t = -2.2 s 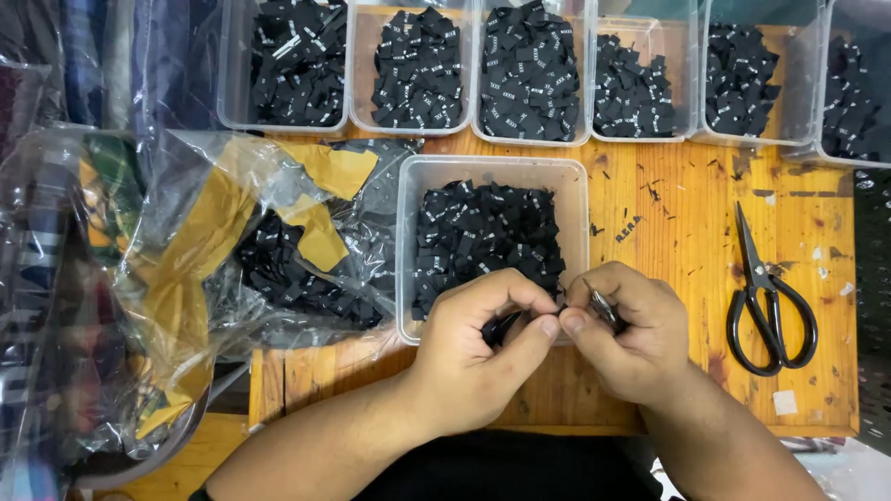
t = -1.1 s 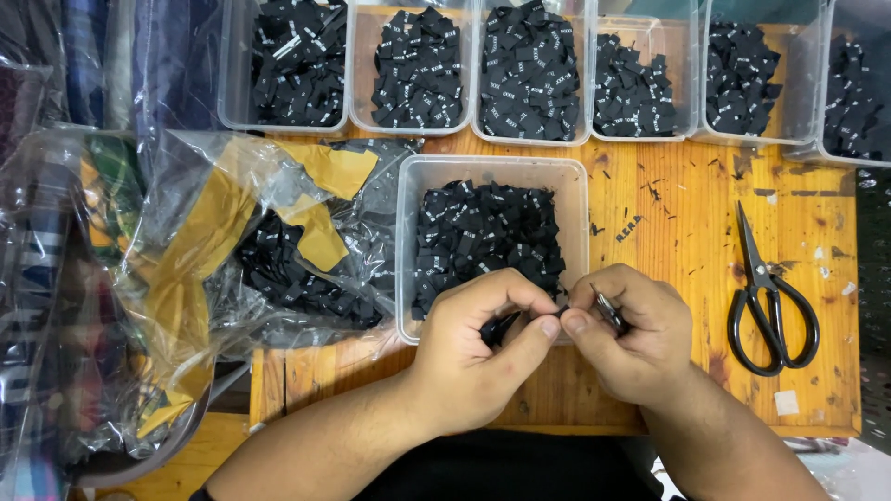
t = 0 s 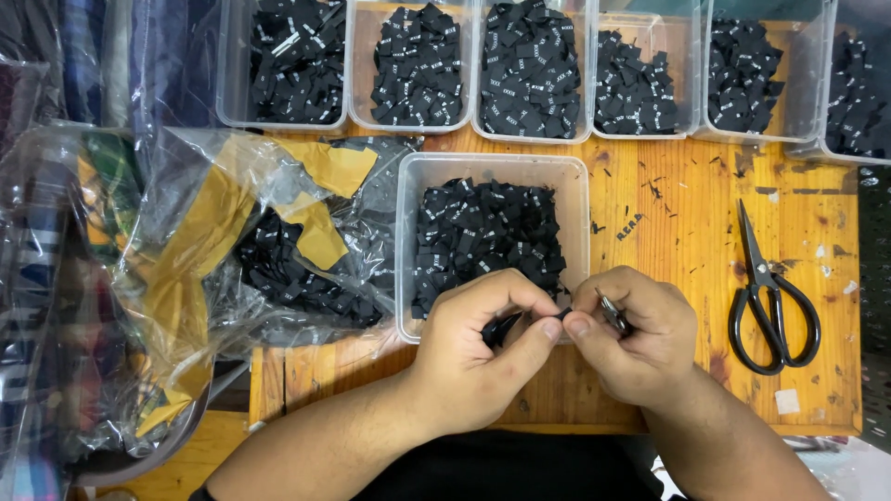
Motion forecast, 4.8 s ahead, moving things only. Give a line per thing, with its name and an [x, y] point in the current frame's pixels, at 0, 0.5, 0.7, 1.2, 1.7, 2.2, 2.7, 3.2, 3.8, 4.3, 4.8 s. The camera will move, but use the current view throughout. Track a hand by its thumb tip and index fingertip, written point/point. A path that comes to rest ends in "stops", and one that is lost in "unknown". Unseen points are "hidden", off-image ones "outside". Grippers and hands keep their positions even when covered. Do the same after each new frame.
small metal thread snips: [613, 313] [609, 310] [607, 309] [607, 310] [605, 320] [611, 307] [616, 302] [634, 285] [602, 298] [573, 306] [575, 310]
small bunch of black fabric labels: [498, 330] [499, 330] [497, 331] [498, 330] [497, 329] [483, 321] [487, 323] [485, 319] [482, 313] [468, 313] [473, 321]
black fabric size label: [562, 315] [562, 313] [561, 312] [560, 313] [561, 317] [551, 301] [557, 304] [564, 301] [546, 288] [530, 284] [539, 291]
left hand: [554, 319]/[554, 322] [556, 320]/[553, 324] [554, 321]/[554, 324] [554, 321]/[551, 325] [553, 317]/[551, 328] [540, 302]/[534, 313] [545, 308]/[541, 314] [512, 285]/[560, 294] [536, 289]/[549, 280] [523, 288]/[528, 284] [532, 298]/[536, 294]
right hand: [569, 317]/[580, 321] [568, 314]/[577, 316] [569, 312]/[578, 316] [569, 314]/[577, 318] [568, 324]/[575, 325] [570, 315]/[570, 303] [572, 312]/[573, 301] [589, 295]/[586, 301] [618, 321]/[561, 305] [567, 326]/[550, 301] [566, 330]/[552, 307]

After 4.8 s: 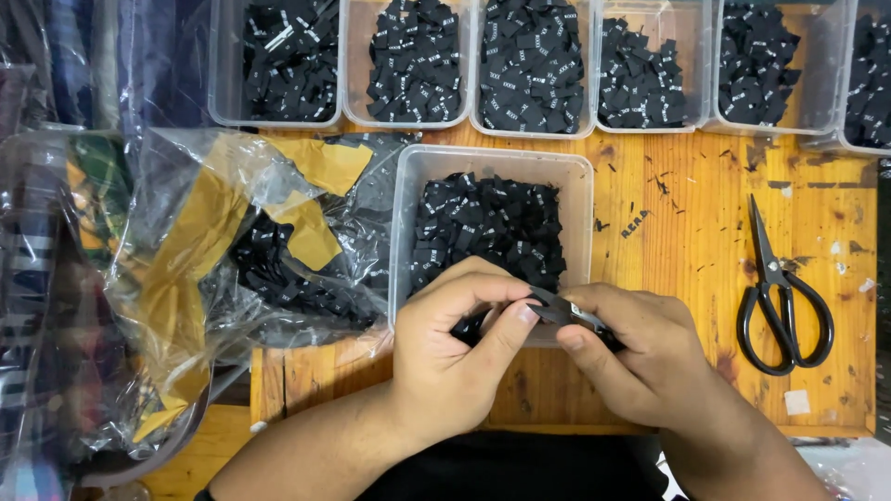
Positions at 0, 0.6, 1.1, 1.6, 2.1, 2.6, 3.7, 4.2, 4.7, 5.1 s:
small metal thread snips: [575, 315] [577, 316] [576, 318] [579, 317] [634, 279] [625, 274] [567, 313] [591, 294] [600, 290] [599, 297]
small bunch of black fabric labels: [468, 327] [467, 329] [465, 330] [464, 330] [430, 310] hidden [496, 330] [484, 317] [474, 304] [471, 311]
black fabric size label: hidden hidden hidden hidden hidden hidden [512, 301] [537, 294] [526, 284] [523, 290]
left hand: [528, 304]/[533, 299] [532, 310]/[536, 301] [531, 310]/[536, 306] [534, 313]/[540, 308] [499, 282]/[498, 249] [270, 120]/[281, 93] [500, 282]/[560, 253] [534, 307]/[570, 260] [528, 294]/[546, 232] [534, 305]/[547, 259]
right hand: [565, 335]/[552, 310] [566, 334]/[554, 318] [564, 337]/[561, 327] [568, 333]/[562, 326] [642, 301]/[611, 295] [632, 299]/[598, 293] [526, 322]/[527, 308] [556, 293]/[548, 276] [544, 301]/[559, 272] [550, 302]/[557, 292]

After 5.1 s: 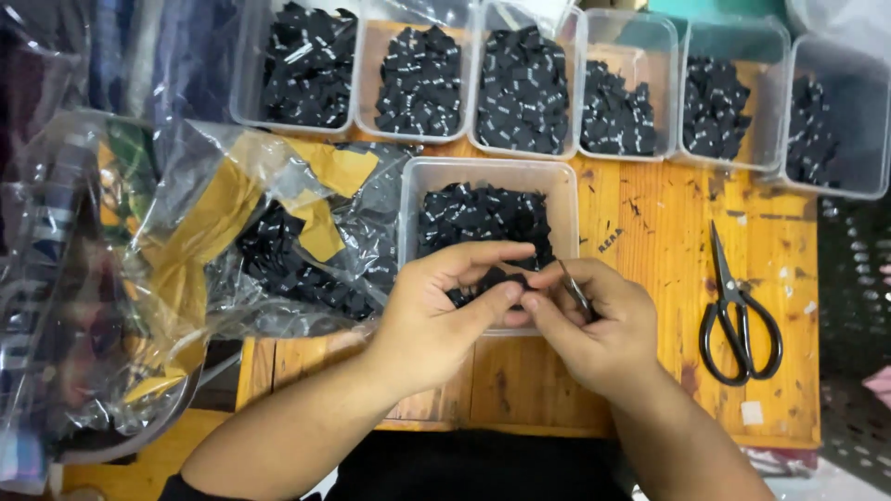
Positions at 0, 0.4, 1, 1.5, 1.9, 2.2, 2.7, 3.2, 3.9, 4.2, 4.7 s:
small metal thread snips: [576, 292] [584, 300] [559, 368] [615, 304] [591, 278] [574, 291] [558, 297] [546, 300] stops
left hand: [519, 291]/[533, 252] [520, 294]/[524, 274] [519, 301]/[530, 302] [523, 296]/[512, 294] [511, 281]/[520, 272] [503, 276]/[513, 264] [506, 280]/[507, 268] [507, 286]/[508, 277] stops
right hand: [533, 296]/[539, 287] [532, 302]/[544, 290] [547, 318]/[541, 306] [569, 300]/[575, 264] [584, 300]/[562, 245] [564, 306]/[539, 256] [552, 313]/[532, 280] [542, 322]/[519, 288] stops

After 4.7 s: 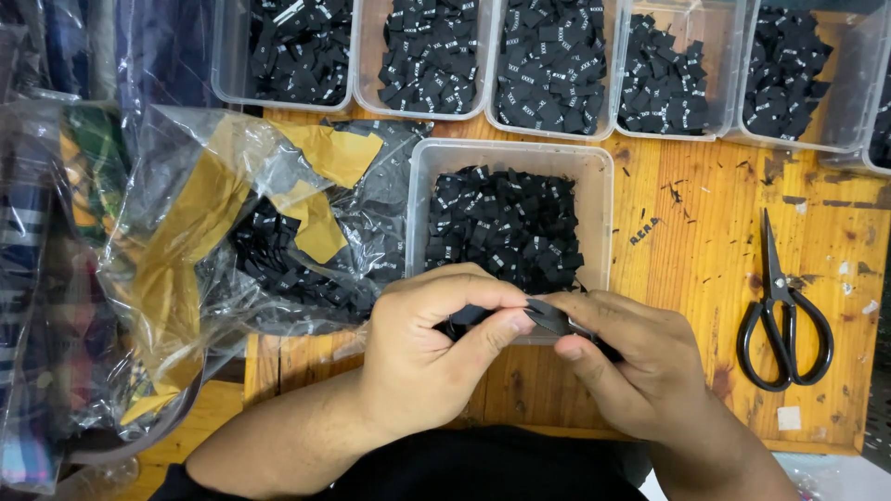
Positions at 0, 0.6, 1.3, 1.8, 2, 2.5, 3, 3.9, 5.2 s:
small metal thread snips: [568, 323] [569, 325] [571, 325] [573, 327] [573, 328] [579, 323] [629, 297] [624, 305] [622, 310]
small bunch of black fabric labels: [461, 320] [461, 323] [461, 323] [461, 323] [461, 324] [460, 321] [320, 240] hidden hidden
left hand: [529, 313]/[529, 306] [526, 315]/[528, 307] [526, 315]/[529, 308] [529, 315]/[530, 307] [529, 316]/[534, 311] [528, 315]/[529, 306] [380, 197]/[372, 209] [314, 128]/[335, 129] [336, 166]/[340, 145]
right hand: [561, 346]/[536, 303] [561, 349]/[537, 306] [559, 351]/[538, 305] [560, 350]/[537, 307] [560, 347]/[535, 314] [571, 343]/[544, 303] [625, 309]/[597, 269] [619, 321]/[589, 275] [622, 328]/[582, 278]

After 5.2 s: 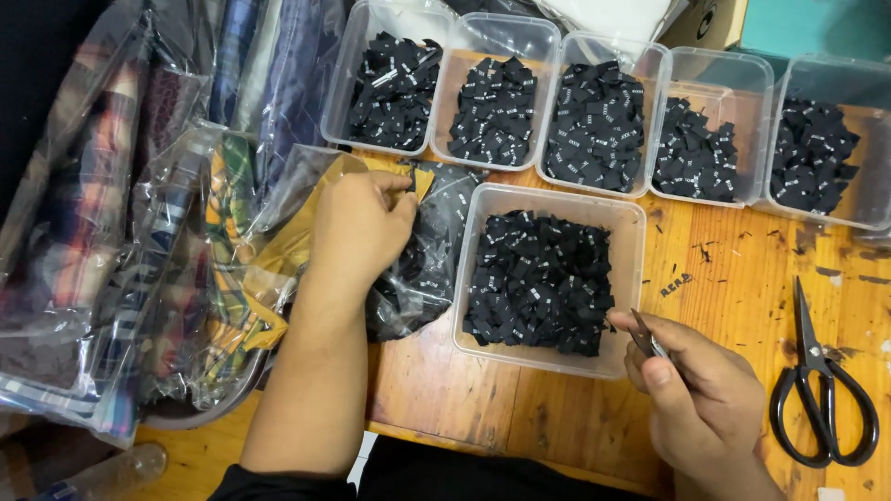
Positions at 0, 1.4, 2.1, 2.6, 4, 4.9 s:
small metal thread snips: [651, 344] [642, 333] [643, 363] [606, 355] [646, 353] [609, 355]
small bunch of black fabric labels: hidden hidden [510, 354] hidden [516, 351] [489, 336]
black fabric size label: hidden hidden [531, 316] [553, 349] [583, 340] [556, 317]
left hand: [408, 200]/[412, 184] [388, 137]/[369, 112] [529, 342]/[591, 297] [551, 370]/[591, 265] [588, 350]/[599, 324] [551, 323]/[552, 317]
right hand: [650, 359]/[616, 313] [644, 350]/[617, 309] [588, 358]/[597, 320] [561, 358]/[567, 341] [595, 355]/[597, 347] [606, 375]/[590, 337]

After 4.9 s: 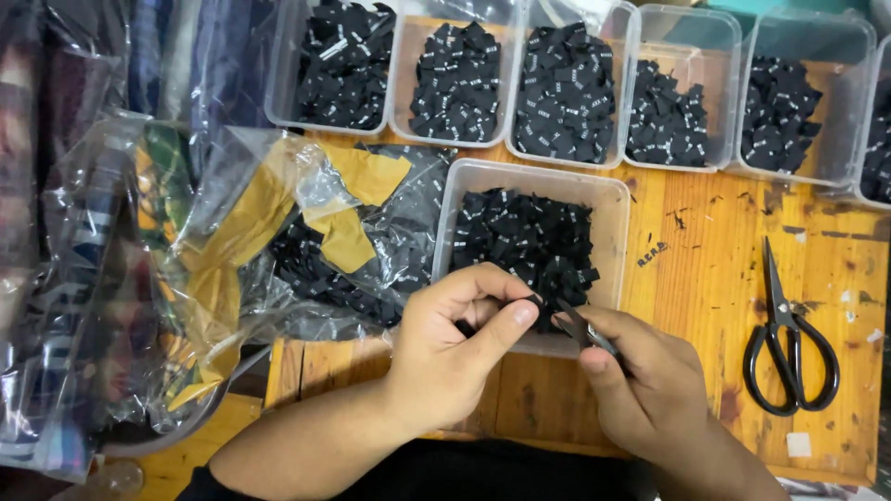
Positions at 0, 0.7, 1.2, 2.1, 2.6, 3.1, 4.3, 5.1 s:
right hand: [587, 354]/[568, 315] [571, 357]/[553, 321] [571, 357]/[551, 323] [577, 360]/[556, 315] stops

